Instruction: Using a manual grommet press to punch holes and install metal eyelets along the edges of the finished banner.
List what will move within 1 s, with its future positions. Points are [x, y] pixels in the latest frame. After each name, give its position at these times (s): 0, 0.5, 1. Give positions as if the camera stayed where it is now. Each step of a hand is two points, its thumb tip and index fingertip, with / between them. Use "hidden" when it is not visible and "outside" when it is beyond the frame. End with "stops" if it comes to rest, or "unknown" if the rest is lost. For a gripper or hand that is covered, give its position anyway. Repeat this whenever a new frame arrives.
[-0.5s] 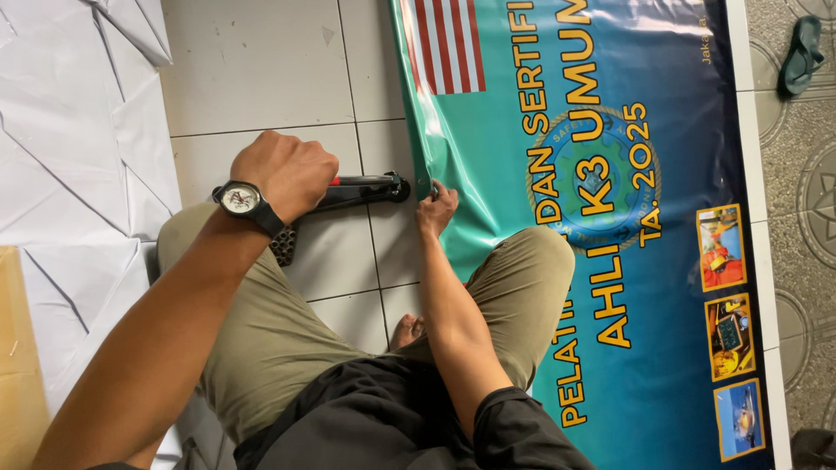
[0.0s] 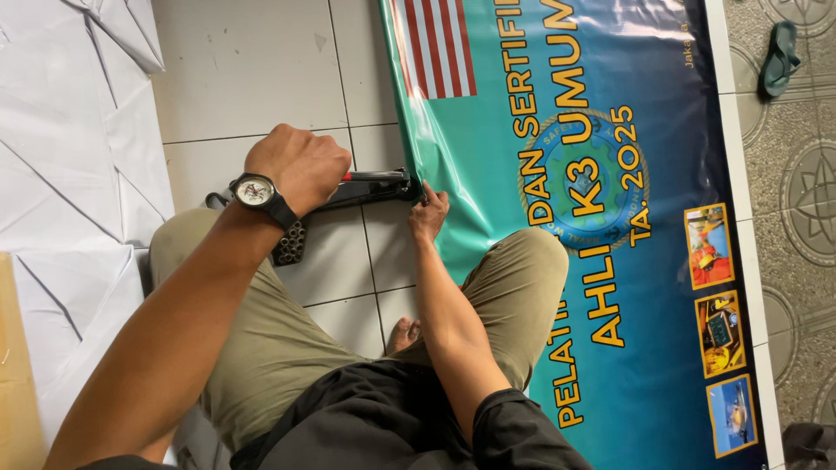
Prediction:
black grommet press with red handle: [363, 188] [382, 174] [406, 170]
left hand: [324, 178]/[318, 190] [366, 157]/[362, 171] [398, 146]/[396, 161]

